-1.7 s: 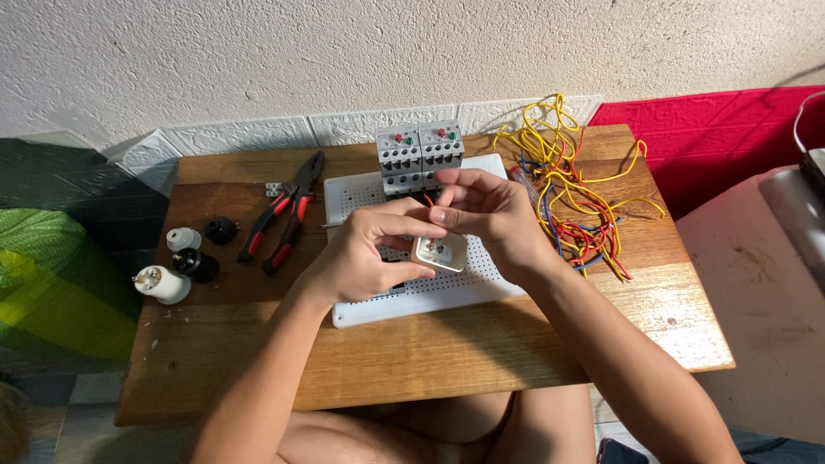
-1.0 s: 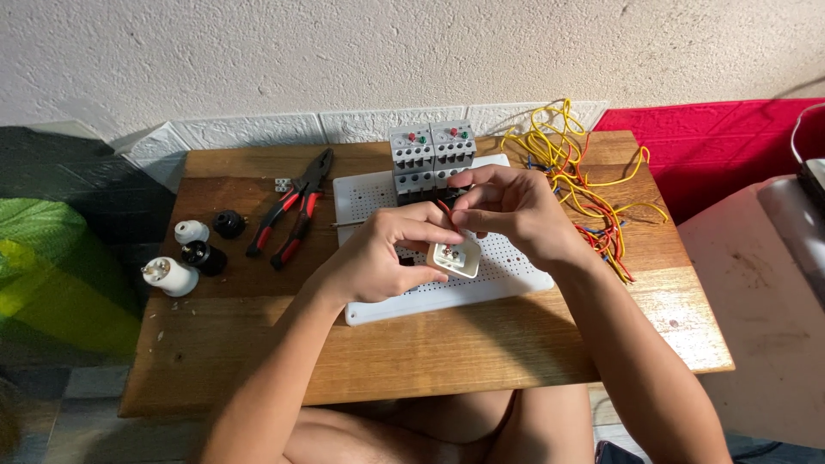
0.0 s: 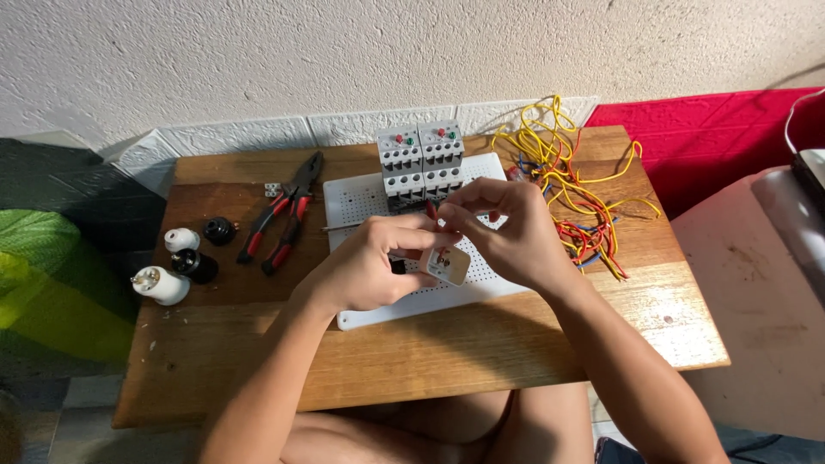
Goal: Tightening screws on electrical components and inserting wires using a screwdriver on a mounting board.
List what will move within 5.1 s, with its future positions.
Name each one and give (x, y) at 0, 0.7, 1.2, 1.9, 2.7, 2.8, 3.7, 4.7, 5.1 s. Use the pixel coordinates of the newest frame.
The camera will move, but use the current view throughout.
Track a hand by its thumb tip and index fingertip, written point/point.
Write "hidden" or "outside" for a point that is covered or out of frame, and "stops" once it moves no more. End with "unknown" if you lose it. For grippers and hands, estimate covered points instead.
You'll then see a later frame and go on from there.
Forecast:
white electrical socket: (446, 264) (366, 199) (404, 225) (407, 228) (405, 231) (405, 232) (378, 210) (385, 214) (386, 217)
green-handled screwdriver: (425, 213) (448, 199) (567, 155) (561, 158) (552, 159) (550, 159) (399, 101) (417, 109) (417, 117)
short red wire: (434, 214) (336, 164) (378, 190) (385, 194) (382, 195) (381, 195) (346, 182) (351, 186) (353, 188)
left hand: (436, 280)/(464, 244) (365, 226)/(360, 174) (403, 246)/(402, 202) (401, 246)/(411, 206) (403, 247)/(406, 207) (403, 248)/(404, 209) (380, 227)/(373, 191) (386, 229)/(379, 190) (385, 232)/(382, 197)
right hand: (443, 214)/(440, 209) (481, 214)/(479, 178) (644, 128)/(724, 59) (644, 139)/(727, 87) (633, 139)/(724, 78) (634, 131)/(735, 67) (491, 1)/outside (481, 1)/outside outside

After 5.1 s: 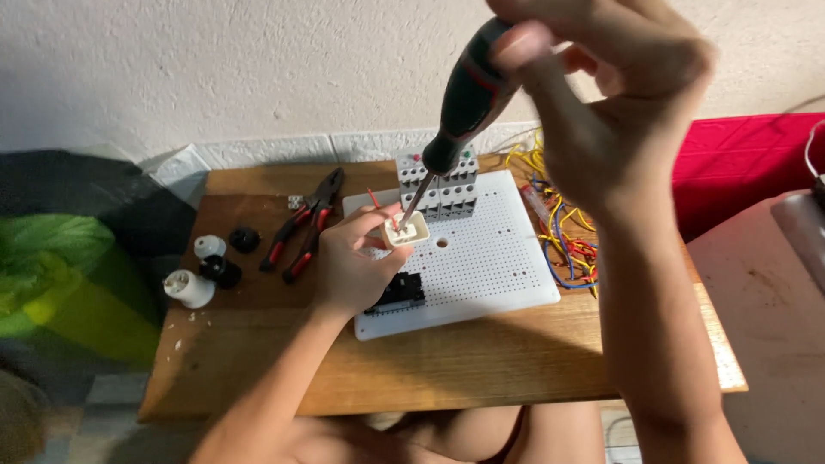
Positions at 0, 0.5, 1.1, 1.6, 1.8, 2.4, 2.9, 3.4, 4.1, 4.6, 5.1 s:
green-handled screwdriver: (449, 142) (446, 145) (441, 151) (438, 146) (438, 157) (436, 153) (448, 138) (445, 138) (436, 144) (440, 136) (451, 132)
right hand: (506, 24)/(500, 17) (480, 62)/(506, 51) (524, 62)/(519, 47) (495, 65)/(500, 58) (486, 76)/(493, 74) (415, 91)/(460, 101) (474, 49)/(496, 67) (464, 71)/(505, 82) (445, 75)/(476, 49) (455, 75)/(487, 72) (464, 61)/(511, 55)

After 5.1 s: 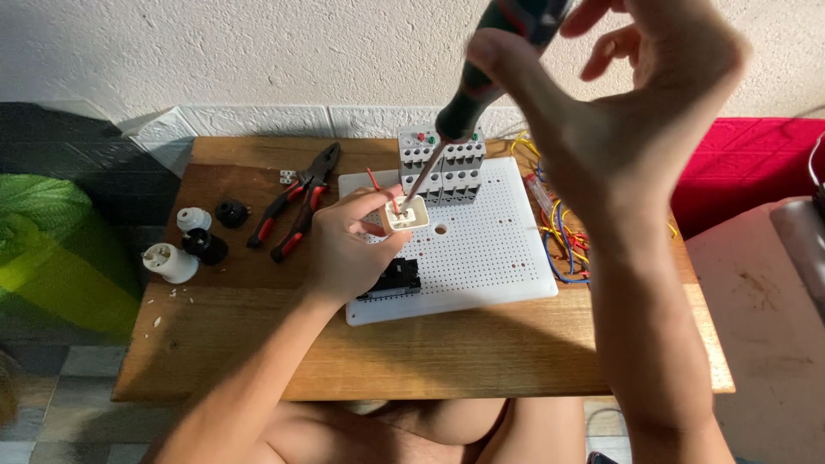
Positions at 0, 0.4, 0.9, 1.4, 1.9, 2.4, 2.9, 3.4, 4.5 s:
green-handled screwdriver: (465, 110) (462, 118) (462, 117) (463, 125) (461, 125) (462, 127) (455, 130) (453, 135) (468, 118)
right hand: (485, 28)/(542, 22) (516, 34)/(512, 37) (520, 26)/(504, 26) (452, 52)/(499, 52) (448, 36)/(510, 50) (523, 60)/(524, 0) (526, 57)/outside (450, 68)/(499, 21) (487, 31)/(532, 26)

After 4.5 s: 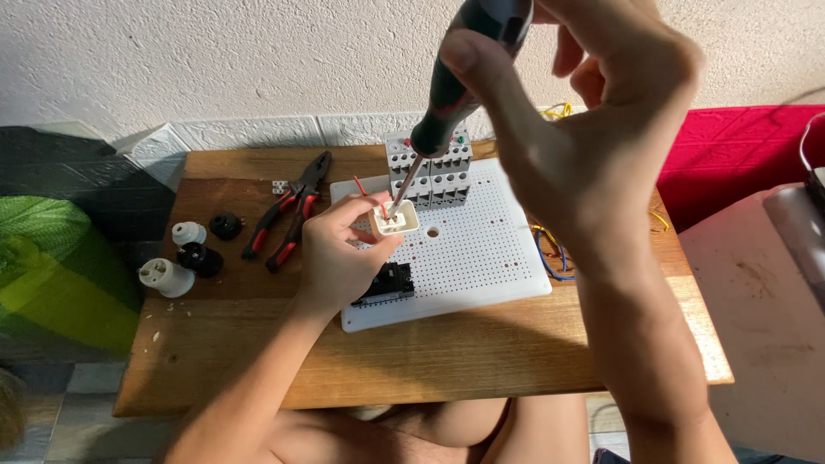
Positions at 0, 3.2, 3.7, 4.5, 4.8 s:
green-handled screwdriver: (438, 124) (431, 125) (424, 137) (421, 149) (426, 138)
right hand: (450, 39)/(493, 33) (485, 34)/(533, 30) (480, 67)/(473, 12) (437, 126)/outside (406, 88)/(469, 43)

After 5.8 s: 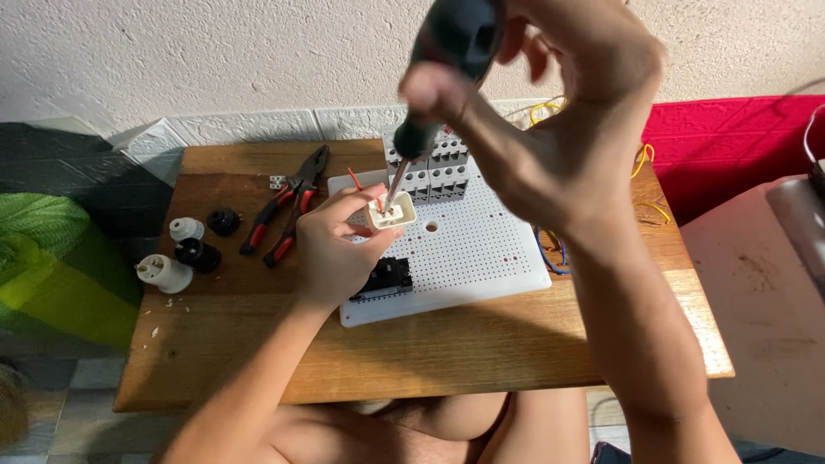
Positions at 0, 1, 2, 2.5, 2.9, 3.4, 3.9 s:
green-handled screwdriver: (420, 128) (423, 134) (428, 124) (421, 121) (422, 117) (427, 119) (431, 113)
right hand: (403, 76)/(451, 80) (478, 90)/(461, 8) (451, 67)/(473, 36) (444, 76)/outside (424, 77)/outside (461, 60)/outside (446, 38)/outside

